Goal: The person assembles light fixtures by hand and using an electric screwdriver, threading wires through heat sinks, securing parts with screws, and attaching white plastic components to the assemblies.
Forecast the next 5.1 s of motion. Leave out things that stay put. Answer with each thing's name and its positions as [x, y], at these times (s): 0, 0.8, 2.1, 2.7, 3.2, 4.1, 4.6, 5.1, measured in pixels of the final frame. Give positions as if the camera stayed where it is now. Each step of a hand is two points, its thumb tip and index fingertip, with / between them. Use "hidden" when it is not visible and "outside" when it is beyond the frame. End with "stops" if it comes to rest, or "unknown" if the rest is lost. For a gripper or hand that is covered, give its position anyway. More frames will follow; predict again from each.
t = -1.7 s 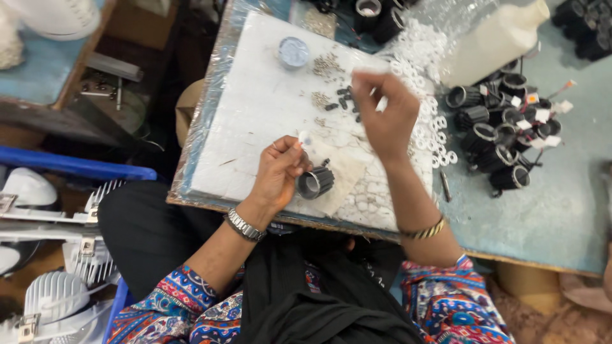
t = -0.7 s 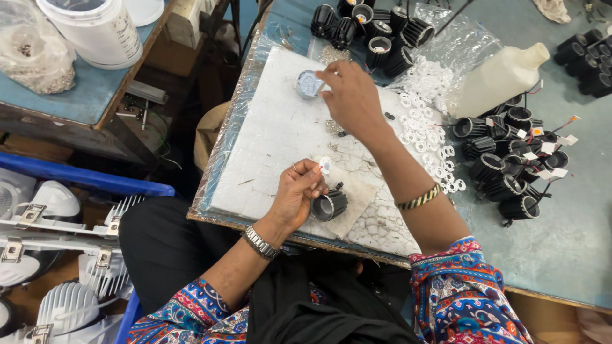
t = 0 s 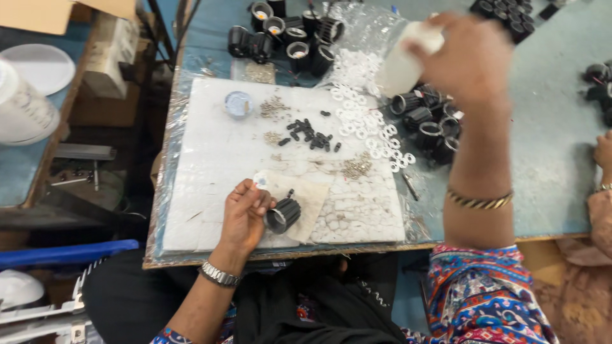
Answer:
black finned heat sink: [283, 215] [280, 211] [230, 233] [291, 242] [334, 204] [280, 230] [296, 202] [292, 202]
wired LED chip in round white holder: [261, 180] [248, 177] hidden [268, 209] [343, 191] [314, 189] [308, 193] [289, 178]
left hand: [258, 186]/[256, 191] [244, 183]/[243, 192] [174, 223]/[163, 232] [263, 212]/[262, 216] [327, 196]/[323, 189] [304, 195]/[297, 193] [293, 203]/[285, 203] [284, 187]/[280, 187]
right hand: [405, 43]/[432, 20] [511, 192]/[579, 170] [271, 242]/[292, 179] [335, 231]/[308, 202] [310, 215]/[329, 177] [282, 248]/[276, 209] [280, 218]/[288, 179] [282, 216]/[290, 180]

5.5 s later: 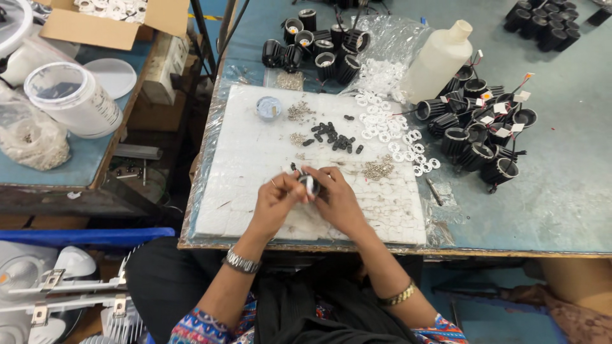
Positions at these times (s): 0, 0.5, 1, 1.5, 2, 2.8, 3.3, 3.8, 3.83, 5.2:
black finned heat sink: [306, 183] [313, 188] [307, 180] [317, 174] [311, 185] [307, 176] [311, 172] stops
wired LED chip in round white holder: [310, 186] [332, 221] [339, 221] [345, 213] [340, 220] [337, 212] [338, 205] [331, 205] [332, 207] [327, 186]
left hand: [304, 190]/[303, 194] [325, 223]/[317, 223] [332, 224]/[326, 223] [337, 214]/[333, 211] [332, 223]/[328, 220] [329, 215]/[325, 212] [332, 208]/[328, 206] [324, 207]/[322, 203] [324, 210]/[322, 204] [320, 190]/[321, 187]
right hand: [308, 198]/[305, 166] [308, 173]/[313, 176] [304, 172]/[310, 175] [309, 156]/[311, 161] [305, 173]/[309, 173] [304, 162]/[309, 167] [302, 159]/[313, 167] [303, 160]/[303, 161] [303, 160]/[300, 159] [301, 161]/[313, 163]

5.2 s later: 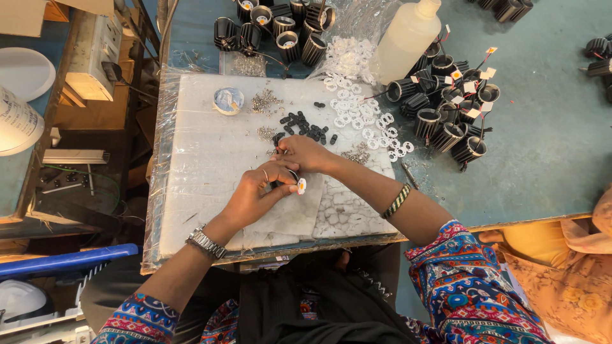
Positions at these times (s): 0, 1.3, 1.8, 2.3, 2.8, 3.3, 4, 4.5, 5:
black finned heat sink: [286, 175] [277, 176] [279, 175] [277, 173] [285, 181] [288, 181] [291, 183] [284, 187] [277, 192]
wired LED chip in round white holder: [301, 185] [293, 181] [291, 179] [285, 172] [293, 168] [290, 177] hidden hidden hidden
left hand: [294, 191]/[295, 187] [285, 185]/[285, 183] [283, 183]/[283, 181] [276, 174]/[279, 174] [285, 172]/[285, 171] [282, 179]/[278, 176] [272, 183]/[274, 178] [281, 183]/[280, 179] [280, 179]/[276, 177]
right hand: [271, 160]/[285, 160] [311, 197]/[303, 158] [271, 205]/[297, 153] [272, 202]/[287, 160] [271, 193]/[287, 163] [277, 195]/[290, 170] [278, 197]/[291, 169] [290, 195]/[289, 176] [282, 202]/[283, 182]

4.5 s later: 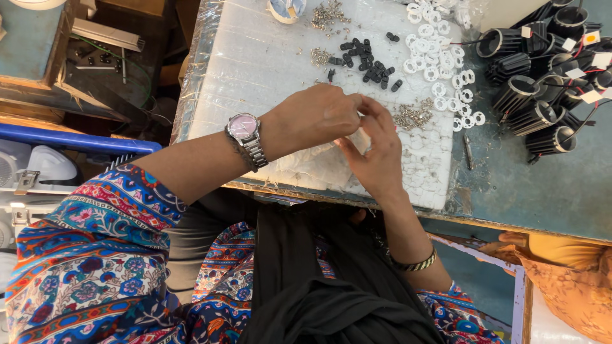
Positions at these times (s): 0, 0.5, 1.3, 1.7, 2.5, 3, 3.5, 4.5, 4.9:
black finned heat sink: [337, 129] [329, 132] [333, 124] [337, 125] [336, 127] [337, 126] [353, 121] [337, 138] [336, 121]
wired LED chip in round white holder: hidden hidden hidden hidden hidden hidden hidden [339, 145] [337, 127]
left hand: [337, 123]/[336, 118] [337, 119]/[333, 115] [328, 127]/[328, 120] [334, 124]/[330, 117] [341, 125]/[332, 120] [343, 126]/[331, 120] [322, 93]/[324, 102] [323, 93]/[323, 108] [321, 72]/[319, 88]
right hand: [341, 140]/[349, 118] [331, 146]/[339, 123] [317, 149]/[334, 127] [320, 147]/[335, 123] [325, 145]/[336, 123] [323, 146]/[334, 125] [340, 137]/[358, 123] [317, 155]/[339, 146] [317, 144]/[337, 132]

